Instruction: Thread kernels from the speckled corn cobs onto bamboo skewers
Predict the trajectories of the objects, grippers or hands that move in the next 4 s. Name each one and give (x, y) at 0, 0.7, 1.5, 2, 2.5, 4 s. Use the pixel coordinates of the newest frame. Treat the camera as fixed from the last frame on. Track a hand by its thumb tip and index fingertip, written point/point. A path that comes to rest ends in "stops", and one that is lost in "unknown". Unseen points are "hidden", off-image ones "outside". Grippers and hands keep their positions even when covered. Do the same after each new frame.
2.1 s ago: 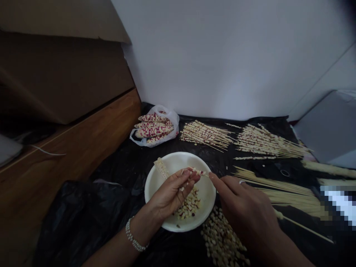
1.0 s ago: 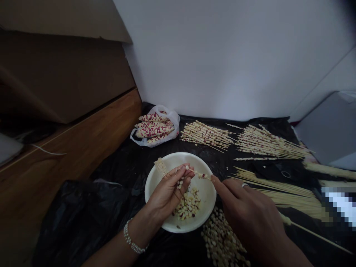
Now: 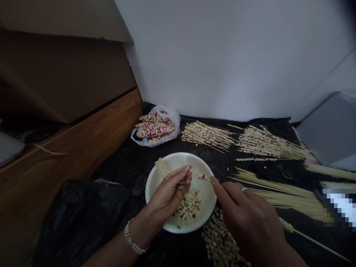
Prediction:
bamboo skewer with kernels: (270, 214) (261, 216) (264, 210) (265, 211) (266, 211) (269, 214)
handful of corn kernels: (181, 184) (182, 183) (188, 183) (187, 181) (184, 175) (183, 184)
left hand: (187, 170)/(189, 167) (189, 171)/(190, 168) (191, 195)/(197, 172) (190, 173)/(194, 170) (191, 175)/(193, 166) (187, 171)/(186, 167)
right hand: (229, 196)/(212, 180) (222, 198)/(209, 182) (228, 190)/(214, 178) (228, 192)/(212, 177) (228, 193)/(212, 180) (231, 197)/(213, 182)

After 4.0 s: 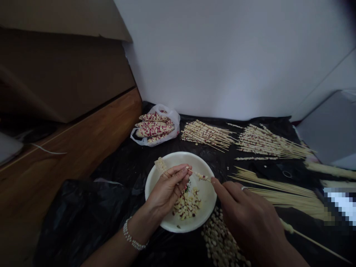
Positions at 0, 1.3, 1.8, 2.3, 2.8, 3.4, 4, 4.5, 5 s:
bamboo skewer with kernels: (270, 214) (264, 218) (267, 212) (267, 212) (268, 214) (268, 214) (267, 214) (264, 215) (259, 217)
left hand: (187, 170)/(186, 166) (191, 172)/(191, 172) (193, 177)/(196, 168) (188, 171)/(191, 167) (188, 172)/(188, 164) (187, 170)/(188, 165) (186, 170)/(186, 165) (186, 170)/(187, 166) (188, 171)/(190, 168)
right hand: (231, 196)/(213, 181) (224, 197)/(209, 181) (230, 193)/(213, 177) (232, 195)/(212, 178) (227, 194)/(210, 179) (228, 195)/(211, 180) (229, 195)/(211, 180) (227, 197)/(210, 180) (223, 197)/(208, 181)

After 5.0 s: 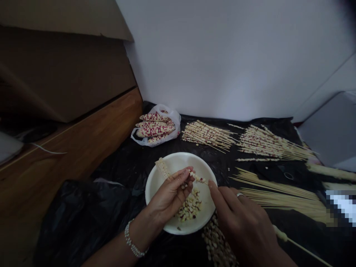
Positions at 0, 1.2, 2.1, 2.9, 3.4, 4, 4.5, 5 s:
bamboo skewer with kernels: (261, 221) (216, 200) (208, 201) (212, 197) (211, 187) (228, 180) (244, 187) (231, 189)
handful of corn kernels: (184, 185) hidden hidden hidden hidden (181, 168) hidden hidden
left hand: (189, 172)/(191, 169) (171, 137)/(175, 143) (163, 134)/(165, 141) (177, 144)/(180, 154) (192, 159)/(199, 166) (177, 151)/(184, 152) (203, 172)/(208, 172) (179, 196)/(188, 198)
right hand: (224, 200)/(210, 183) (212, 204)/(210, 186) (205, 196)/(203, 209) (206, 195)/(206, 206) (211, 188)/(208, 194) (229, 174)/(224, 158) (222, 174)/(216, 169) (212, 177)/(209, 166)

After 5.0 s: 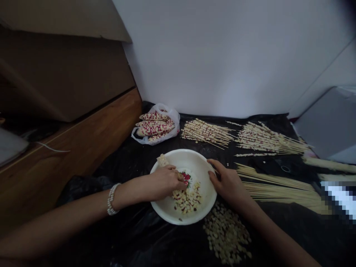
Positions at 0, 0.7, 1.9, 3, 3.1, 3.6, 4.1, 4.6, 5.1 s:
bamboo skewer with kernels: (229, 182) (227, 178) (242, 179) (234, 180) (233, 177) (234, 183) (234, 188) (239, 195) (245, 189)
partly shelled speckled corn cob: (172, 170) (169, 157) stops
handful of corn kernels: hidden hidden (188, 167) (187, 169) (187, 168) (182, 173) (183, 171) (185, 172) (186, 173)
left hand: (180, 189)/(188, 191) (203, 219)/(210, 197) (193, 160)/(198, 155) (190, 162)/(196, 156) (187, 157)/(196, 154) (184, 157)/(193, 159) (180, 158)/(194, 160) (182, 161)/(193, 161) (191, 165)/(194, 161)
right hand: (211, 171)/(208, 161) (211, 166)/(208, 158) (222, 164)/(217, 159) (218, 172)/(213, 163) (219, 172)/(214, 163) (218, 176)/(212, 166) (214, 182)/(206, 172) (215, 186)/(203, 175) (220, 178)/(211, 168)

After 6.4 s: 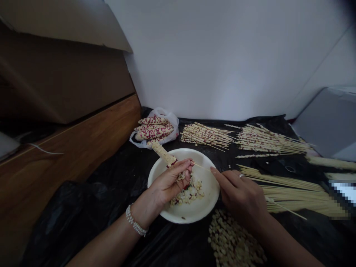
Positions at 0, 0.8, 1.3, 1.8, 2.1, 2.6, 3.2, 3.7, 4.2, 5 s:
bamboo skewer with kernels: (249, 191) (250, 196) (247, 198) (249, 194) (249, 194) (248, 193) (248, 195) (249, 195) (248, 197) (243, 198)
handful of corn kernels: (182, 176) (183, 177) (186, 179) (185, 173) (184, 175) (184, 175) (183, 174) (181, 175) (183, 176) (188, 181)
left hand: (190, 165)/(190, 161) (193, 166)/(191, 162) (197, 170)/(197, 168) (188, 164)/(194, 160) (192, 171)/(193, 161) (191, 166)/(194, 160) (190, 164)/(190, 160) (189, 164)/(188, 160) (191, 165)/(189, 161) (198, 173)/(197, 171)
right hand: (221, 179)/(212, 169) (220, 182)/(212, 171) (219, 186)/(209, 174) (219, 181)/(213, 170) (220, 181)/(213, 170) (219, 182)/(212, 171) (220, 183)/(212, 172) (220, 182)/(212, 171) (220, 184)/(211, 172) (218, 187)/(209, 175)

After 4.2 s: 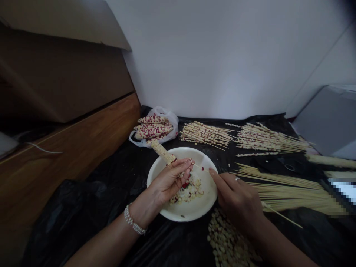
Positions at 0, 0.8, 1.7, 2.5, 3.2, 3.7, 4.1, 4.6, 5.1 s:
left hand: (190, 163)/(188, 160) (197, 171)/(196, 169) (184, 159)/(189, 156) (186, 163)/(193, 160) (191, 164)/(190, 159) (190, 164)/(190, 160) (189, 163)/(187, 159) (190, 165)/(188, 161) (192, 168)/(191, 165)

